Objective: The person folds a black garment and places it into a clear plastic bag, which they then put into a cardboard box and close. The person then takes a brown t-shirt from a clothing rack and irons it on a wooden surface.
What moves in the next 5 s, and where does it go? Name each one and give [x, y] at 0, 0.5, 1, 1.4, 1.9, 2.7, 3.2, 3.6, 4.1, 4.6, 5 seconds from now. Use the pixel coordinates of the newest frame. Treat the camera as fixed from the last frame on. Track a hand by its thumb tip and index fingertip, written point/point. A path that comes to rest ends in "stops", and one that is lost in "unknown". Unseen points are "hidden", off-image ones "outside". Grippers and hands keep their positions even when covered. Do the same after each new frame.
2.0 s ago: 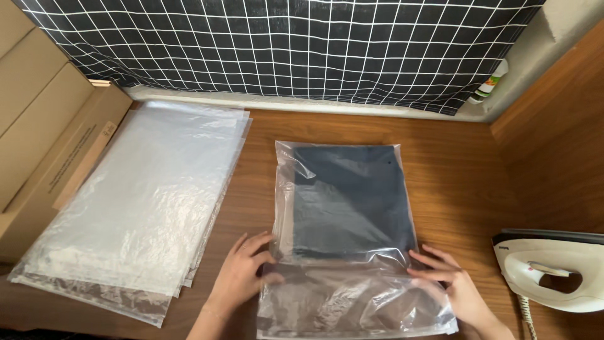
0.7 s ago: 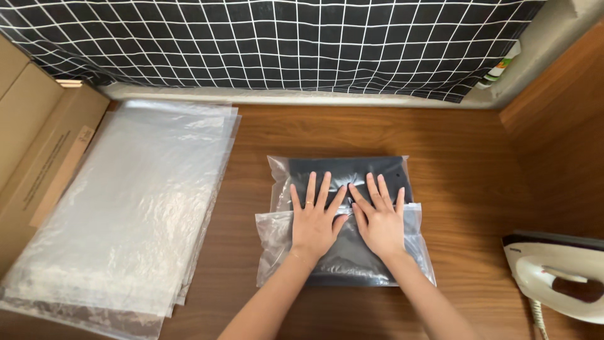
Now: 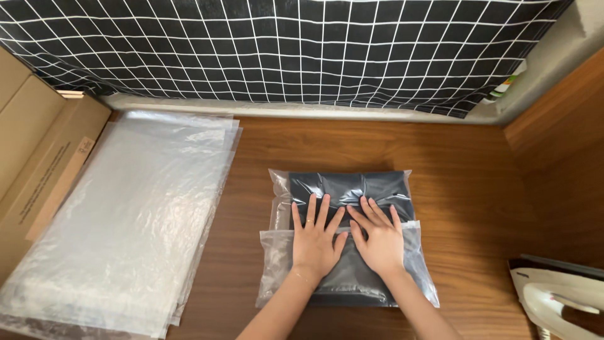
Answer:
black garment in clear plastic bag: [347, 239] [345, 237] [341, 235] [379, 241] [377, 226] stops
left hand: [348, 235]/[343, 209] [325, 230]/[305, 193] [268, 276]/[260, 255] [308, 271]/[303, 264] [295, 315]/[297, 303] outside outside outside outside outside outside
right hand: [353, 222]/[347, 209] [371, 214]/[378, 195] [417, 260]/[416, 270] [467, 279]/[464, 290] outside outside outside outside outside outside outside

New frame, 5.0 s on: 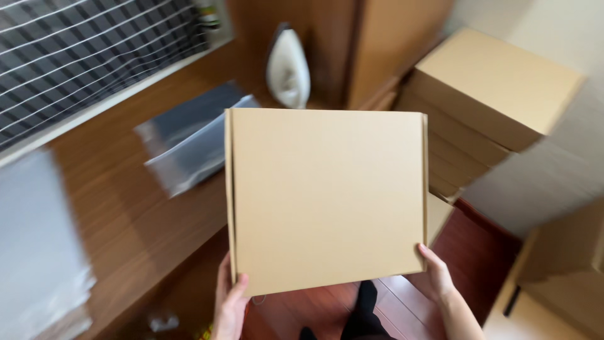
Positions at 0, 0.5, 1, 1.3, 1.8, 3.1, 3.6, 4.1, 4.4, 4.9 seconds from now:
black garment in clear plastic bag: [192, 139] [192, 139] [234, 125] [228, 106] [222, 94] [200, 89] [200, 89] [200, 89] [201, 84] [223, 99]
brown cardboard box with hinged lid: [327, 196] [168, 244] [114, 220] [103, 192] [103, 195] [45, 173] [53, 170] [49, 166] stops
left hand: [245, 276]/[235, 249] outside [68, 336]/[80, 331] [51, 291]/[62, 292] [50, 291]/[61, 290] outside outside [132, 155]/[139, 153] [198, 114]/[195, 110] [198, 116]/[186, 117]
right hand: [419, 246]/[400, 239] [292, 188]/[284, 187] [225, 169]/[220, 143] [219, 134]/[215, 119] [219, 112]/[217, 109] [187, 149]/[182, 151] [181, 145]/[182, 149] [261, 115]/[271, 111] [264, 101]/[268, 82] [258, 86]/[272, 85]

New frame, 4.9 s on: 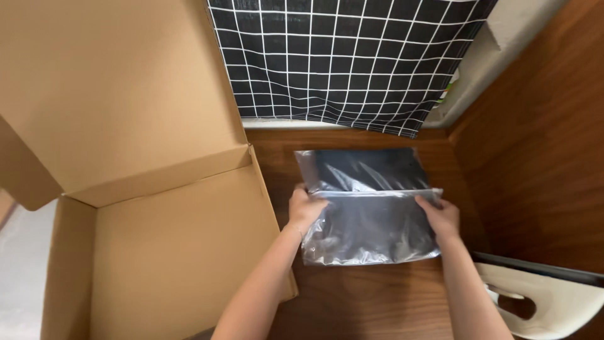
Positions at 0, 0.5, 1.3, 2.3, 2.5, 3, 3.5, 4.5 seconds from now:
black garment in clear plastic bag: [368, 205] [366, 197] [157, 262] [146, 279] [146, 279] hidden hidden hidden
brown cardboard box with hinged lid: [160, 203] [160, 203] [160, 203] [158, 201] [187, 222] [194, 267] [154, 289] [181, 278]
left hand: [328, 202]/[315, 188] [328, 193]/[328, 178] [114, 256]/[102, 253] [39, 212]/[61, 208] [42, 253]/[37, 231] outside/[69, 322] outside/[47, 338] outside/[78, 339]
right hand: [414, 196]/[430, 199] [429, 183]/[430, 192] [256, 208]/[269, 207] [261, 159]/[261, 153] [291, 194]/[288, 171] [331, 263]/[330, 247] [318, 252]/[295, 248] [309, 270]/[304, 270]

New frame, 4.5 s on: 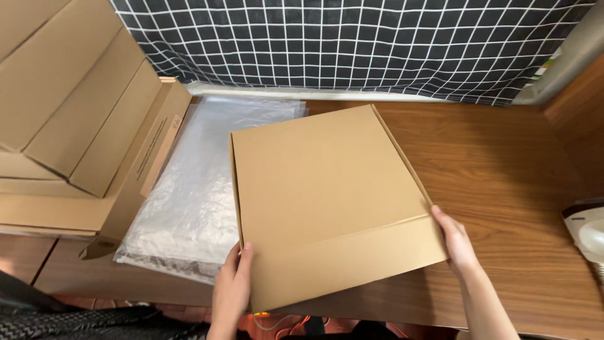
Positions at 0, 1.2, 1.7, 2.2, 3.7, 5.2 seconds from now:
brown cardboard box with hinged lid: [330, 203] [455, 129] [447, 117] [453, 134] [420, 230] outside
left hand: [249, 245]/[251, 243] [326, 121]/[307, 93] [325, 88]/[303, 54] [316, 73]/[314, 49] [291, 178]/[304, 165] outside
right hand: [433, 208]/[420, 214] outside outside outside outside/[538, 214] outside

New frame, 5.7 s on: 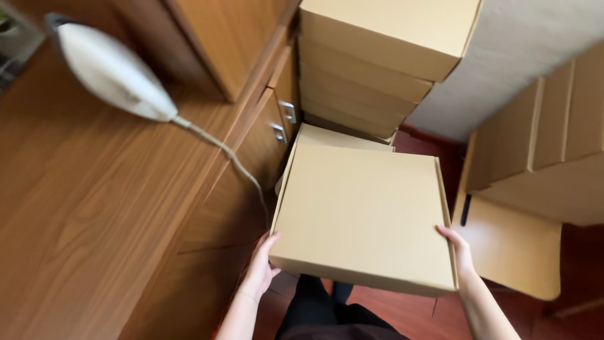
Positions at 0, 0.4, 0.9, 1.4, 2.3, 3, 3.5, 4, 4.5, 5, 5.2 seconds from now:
brown cardboard box with hinged lid: [362, 215] [343, 187] [342, 166] [338, 156] [338, 156] hidden hidden hidden hidden hidden hidden
left hand: [279, 234]/[279, 226] [276, 186]/[277, 193] [284, 178]/[283, 178] [294, 170]/[299, 166] outside/[258, 330] outside outside outside unknown
right hand: [438, 229]/[429, 232] [403, 201]/[392, 207] [399, 194]/[395, 204] [367, 162]/[361, 165] [278, 216]/[272, 219] outside outside outside outside unknown

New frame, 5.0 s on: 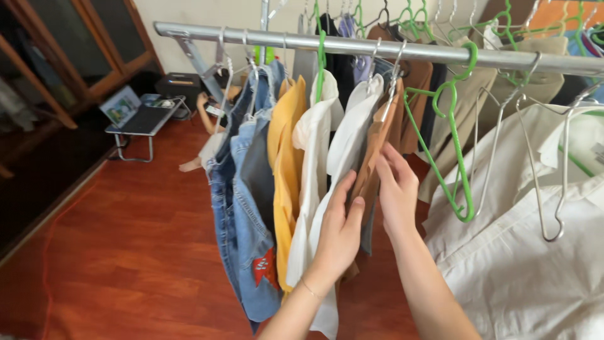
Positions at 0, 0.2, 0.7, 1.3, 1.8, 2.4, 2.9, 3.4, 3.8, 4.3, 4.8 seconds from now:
brown t-shirt: [370, 175] [370, 166] [381, 185] [350, 265] [332, 285] [347, 276] [366, 267] [370, 253] [356, 258] [387, 314] outside
silver wire hanger: [390, 96] [391, 93] [411, 80] [399, 187] [402, 241] [413, 278] [405, 260] [433, 156] [412, 161] [392, 140] [392, 140]
left hand: [359, 198]/[354, 171] [363, 179]/[364, 161] [360, 144]/[368, 132] [372, 214]/[356, 223] [353, 256]/[328, 246] [370, 229]/[360, 240] [384, 212]/[375, 228] [381, 191]/[384, 207] [384, 198]/[369, 211] [431, 295]/[431, 297] outside
right hand: [380, 158]/[386, 145] [380, 125]/[380, 120] [400, 100]/[395, 94] [388, 190]/[380, 200] [395, 203]/[401, 205] [388, 215]/[380, 224] [397, 190]/[393, 218] [426, 100]/[428, 119] [416, 127]/[414, 150] [407, 317]/[430, 318] outside

